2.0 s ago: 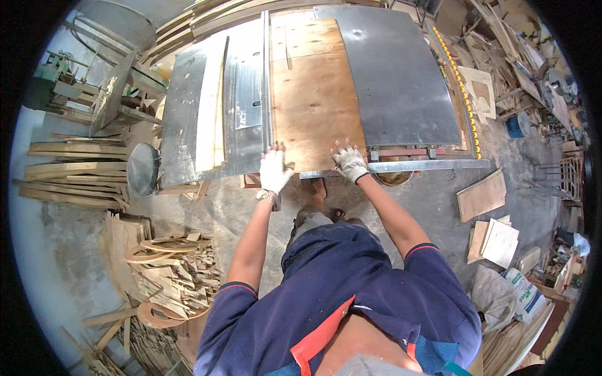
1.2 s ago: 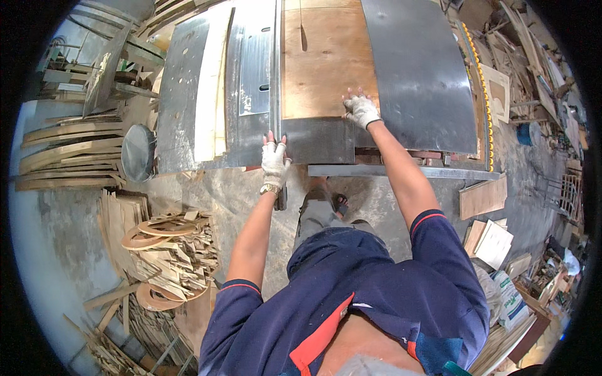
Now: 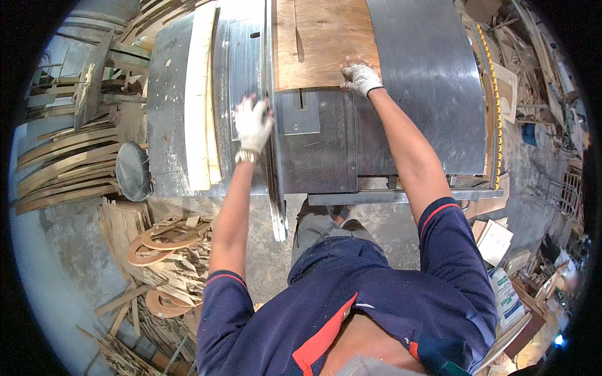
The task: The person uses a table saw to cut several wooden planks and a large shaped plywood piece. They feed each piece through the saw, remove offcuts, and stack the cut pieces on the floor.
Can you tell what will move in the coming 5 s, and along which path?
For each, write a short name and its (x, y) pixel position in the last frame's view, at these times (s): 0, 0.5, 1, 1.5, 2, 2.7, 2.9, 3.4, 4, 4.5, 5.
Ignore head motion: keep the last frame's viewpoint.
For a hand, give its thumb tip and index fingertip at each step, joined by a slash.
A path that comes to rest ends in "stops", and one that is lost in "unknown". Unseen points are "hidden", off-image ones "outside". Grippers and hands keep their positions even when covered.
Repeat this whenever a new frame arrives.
wide brown plywood sheet: (325, 26) (324, 25) (321, 19) (332, 9) (330, 5) (334, 10) (335, 9) (377, 75) (382, 135) (369, 184) (329, 221)
narrow knotty plywood strip: hidden hidden hidden (284, 5) outside outside outside (231, 25) (239, 112) stops
left hand: (269, 114)/(266, 102) (277, 85)/(275, 77) (276, 74)/(275, 64) (275, 46)/(275, 41) (274, 21)/(273, 9) outside (273, 1)/outside (193, 78)/(197, 74) (244, 207)/(252, 195) (325, 249)/(321, 244) (302, 284)/(303, 282)
right hand: (343, 89)/(341, 69) (343, 86)/(340, 64) (342, 72)/(340, 53) (341, 69)/(339, 48) (342, 72)/(342, 54) (375, 65)/(382, 70) (379, 65)/(383, 72) (412, 173)/(411, 172) (399, 215)/(395, 217) (372, 258)/(370, 254) (348, 285)/(352, 279)

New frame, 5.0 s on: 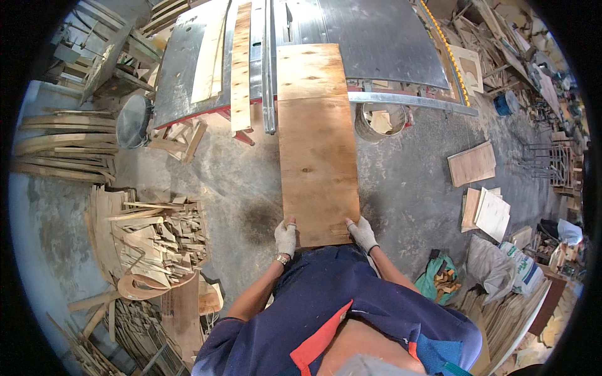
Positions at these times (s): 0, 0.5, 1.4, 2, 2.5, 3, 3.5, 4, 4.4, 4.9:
wide brown plywood sheet: (317, 139) (313, 126) (307, 78) (303, 57) (300, 41) (300, 23) (299, 19) (299, 18) (298, 15) (297, 12)
left hand: (293, 217)/(294, 222) (291, 200)/(291, 206) (307, 173)/(301, 147) (295, 138)/(296, 113) (295, 115)/(294, 89) (273, 94)/(273, 84) (273, 76)/(272, 64) (273, 64)/(272, 50) (272, 50)/(270, 47) (270, 44)/(269, 40)
right hand: (347, 220)/(350, 217) (343, 200)/(347, 200) (335, 147)/(345, 157) (334, 138)/(331, 121) (331, 118)/(328, 101) (328, 91)/(324, 78) (327, 75)/(322, 61) (326, 62)/(321, 50) (323, 53)/(319, 42) (323, 46)/(317, 35)

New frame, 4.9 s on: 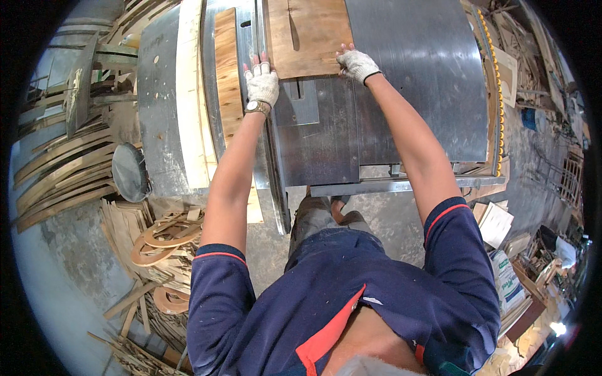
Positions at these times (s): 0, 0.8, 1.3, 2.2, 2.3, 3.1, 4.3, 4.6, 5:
wide brown plywood sheet: (308, 21) (316, 2) outside (362, 98) (363, 99) (363, 147) (316, 189) (315, 169) (311, 144)
narrow plywood strip: hidden (276, 7) outside outside (236, 6) (231, 96) stops
left hand: (271, 76)/(269, 67) (270, 51)/(267, 47) (266, 8)/(265, 2) (217, 27)/(216, 26) (199, 51)/(200, 48) (316, 220)/(306, 215) (309, 247)/(309, 242) (310, 236)/(296, 226) (315, 229)/(311, 213)
right hand: (344, 75)/(337, 55) (339, 51)/(332, 32) (339, 56)/(337, 37) (371, 220)/(376, 202) (372, 220)/(379, 203) (369, 227)/(367, 226) (330, 250)/(339, 244) (328, 229)/(342, 225) (325, 216)/(340, 211)

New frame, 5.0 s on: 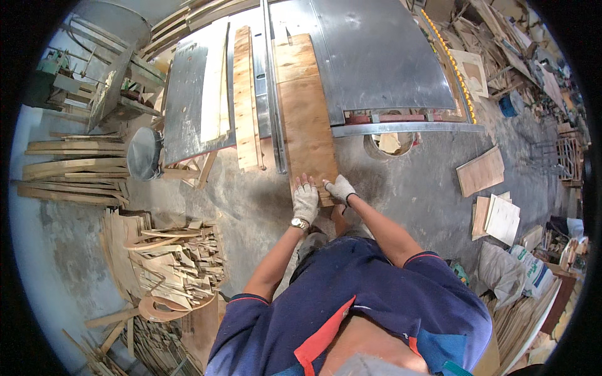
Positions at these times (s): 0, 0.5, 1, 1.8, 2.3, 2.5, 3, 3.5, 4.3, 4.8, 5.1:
wide brown plywood sheet: (305, 113) (301, 93) (298, 75) (295, 56) (294, 51) (294, 49) (292, 44) (292, 39) (290, 33) (297, 27) (297, 24)
left hand: (314, 201)/(309, 176) (304, 175)/(302, 152) (303, 151)/(299, 125) (285, 127)/(282, 117) (282, 112)/(280, 102) (282, 104)/(280, 96) (279, 93)/(278, 86) (279, 84)/(277, 79) (277, 72)/(276, 67) (275, 60)/(275, 57) (275, 48)/(273, 47)
right hand: (323, 182)/(337, 183) (329, 184)/(329, 162) (328, 146)/(324, 138) (324, 125)/(321, 111) (325, 110)/(320, 97) (324, 103)/(318, 91) (322, 93)/(316, 82) (320, 83)/(314, 74) (316, 70)/(311, 62) (315, 59)/(308, 50) (313, 55)/(308, 46)

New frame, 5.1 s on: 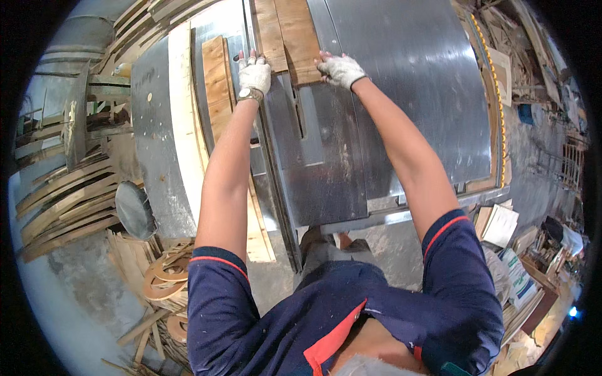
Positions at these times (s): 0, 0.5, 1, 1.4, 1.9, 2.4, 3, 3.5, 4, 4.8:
wide brown plywood sheet: (298, 26) (313, 50) (345, 133) (347, 144) (371, 218) (349, 257) (345, 285) (346, 273) (327, 258) (330, 265)
narrow plywood strip: (268, 23) outside outside (193, 101) (225, 149) stops
left hand: (267, 69)/(264, 63) (259, 32)/(255, 22) (245, 15)/(237, 14) (173, 209)/(186, 199) (310, 249)/(305, 239) (355, 288)/(348, 269) (349, 297)/(345, 289) (332, 292)/(331, 289) (325, 287)/(326, 287) (337, 287)/(345, 285)
right hand: (324, 79)/(316, 63) (347, 137)/(343, 118) (356, 259)/(371, 241) (367, 233)/(369, 228) (373, 284)/(375, 282) (351, 314)/(353, 310) (348, 320)/(345, 315) (345, 313)/(348, 305) (337, 302)/(341, 291) (343, 315)/(336, 308)

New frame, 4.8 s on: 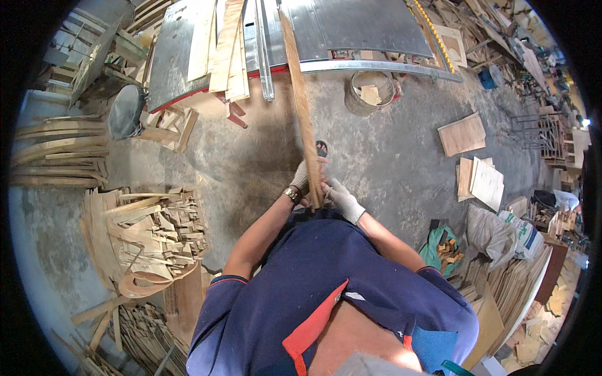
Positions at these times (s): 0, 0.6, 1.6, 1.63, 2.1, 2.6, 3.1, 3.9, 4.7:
wide brown plywood sheet: (301, 103) (297, 103) (285, 69) (285, 69) (278, 56) (277, 42) (276, 32) (274, 23) (273, 15)
left hand: (313, 151)/(322, 158) (301, 158)/(294, 154) (302, 151)/(299, 130) (301, 150)/(299, 130) (293, 137)/(292, 125) (287, 118)/(286, 106) (285, 103)/(286, 92) (273, 90)/(272, 75) (270, 73)/(267, 60)
right hand: (323, 182)/(315, 184) (315, 179)/(319, 173) (298, 152)/(301, 144) (297, 151)/(301, 143) (292, 134)/(299, 129) (297, 122)/(293, 108) (294, 107)/(290, 96) (292, 82)/(289, 74) (320, 64)/(328, 50)

